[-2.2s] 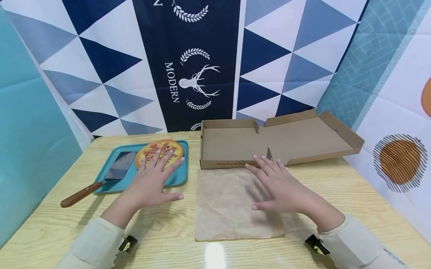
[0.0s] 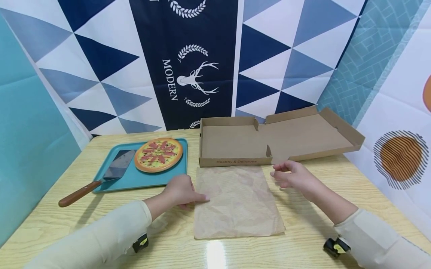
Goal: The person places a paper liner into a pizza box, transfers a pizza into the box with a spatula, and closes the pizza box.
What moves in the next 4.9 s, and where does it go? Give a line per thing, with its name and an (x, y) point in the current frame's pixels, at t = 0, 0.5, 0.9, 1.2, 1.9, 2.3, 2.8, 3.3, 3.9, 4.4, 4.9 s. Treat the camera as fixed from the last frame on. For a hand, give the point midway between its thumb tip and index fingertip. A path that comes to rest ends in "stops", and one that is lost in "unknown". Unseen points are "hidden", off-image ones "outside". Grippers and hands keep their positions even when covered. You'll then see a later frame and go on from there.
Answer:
brown paper liner: (235, 200) (230, 203) (225, 210) (223, 209) (225, 196) (226, 187) (226, 165) (227, 159) (232, 148) (235, 137) (234, 136)
left hand: (206, 199) (206, 200) (201, 196) (199, 195) (199, 190) (198, 182) (199, 162) (202, 156) (204, 149) (205, 144) (206, 141)
right hand: (279, 171) (284, 165) (285, 163) (284, 163) (284, 164) (282, 164) (275, 154) (266, 157) (272, 146) (274, 134) (273, 136)

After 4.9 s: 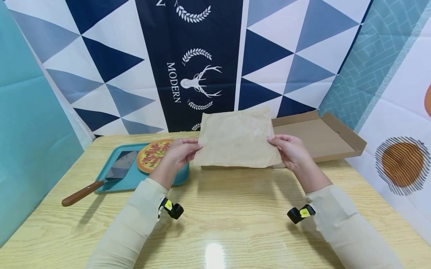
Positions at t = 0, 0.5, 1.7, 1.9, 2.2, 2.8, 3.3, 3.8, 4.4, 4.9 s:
brown paper liner: (236, 139) (235, 135) (228, 127) (230, 128) (234, 129) (236, 131) (237, 134) (237, 139) (235, 143) (233, 144)
left hand: (209, 143) (209, 139) (208, 128) (211, 128) (214, 128) (218, 130) (218, 130) (218, 132) (216, 135) (214, 142)
right hand: (276, 139) (278, 136) (272, 153) stops

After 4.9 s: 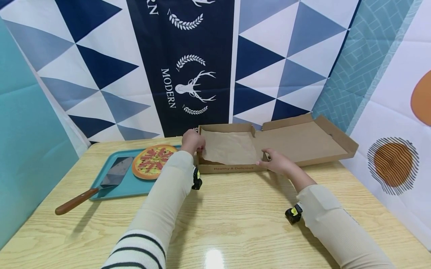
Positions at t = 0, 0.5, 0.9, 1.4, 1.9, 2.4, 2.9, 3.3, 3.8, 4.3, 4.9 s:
left hand: (209, 145) (209, 143) (210, 142) (228, 155) (229, 162) (227, 162) (227, 161) (228, 152) (226, 152) (222, 155) (213, 167)
right hand: (266, 156) (266, 156) (266, 155) (266, 155) (266, 155) (266, 155) (266, 155) (266, 155) (265, 153) (256, 150) (247, 160)

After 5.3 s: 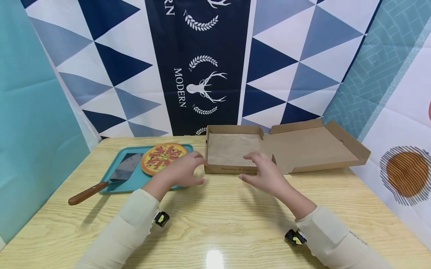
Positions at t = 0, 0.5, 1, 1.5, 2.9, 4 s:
left hand: (214, 172) (203, 178) (190, 183) (176, 184) (149, 179) (128, 178)
right hand: (249, 167) (237, 173) (227, 176) (219, 178) (198, 178) (197, 178)

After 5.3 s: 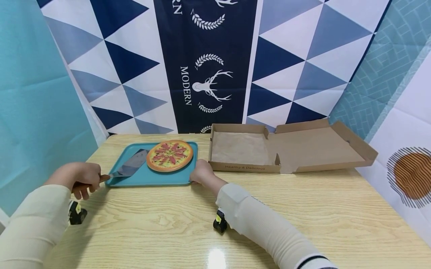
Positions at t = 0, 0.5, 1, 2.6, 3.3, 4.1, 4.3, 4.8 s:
metal spatula with wooden handle: (113, 174) (113, 174) (112, 171) (107, 171) hidden (106, 180) (111, 179) (124, 176)

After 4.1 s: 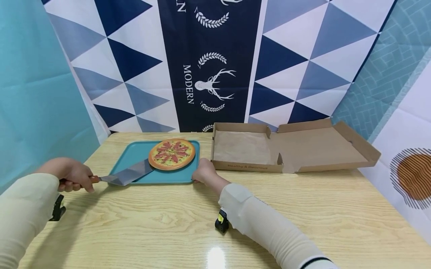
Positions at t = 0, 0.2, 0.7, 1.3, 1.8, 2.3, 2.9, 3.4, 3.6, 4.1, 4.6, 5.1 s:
metal spatula with wooden handle: (110, 178) (114, 177) (126, 175) (128, 174) (130, 173) (137, 170) (145, 166) (147, 166) (148, 166) (150, 168) (151, 171) (147, 167)
left hand: (99, 189) (103, 189) (117, 185) (121, 184) (124, 183) (131, 178) (141, 175) (144, 173) (146, 176) (149, 177) (150, 179) (145, 175)

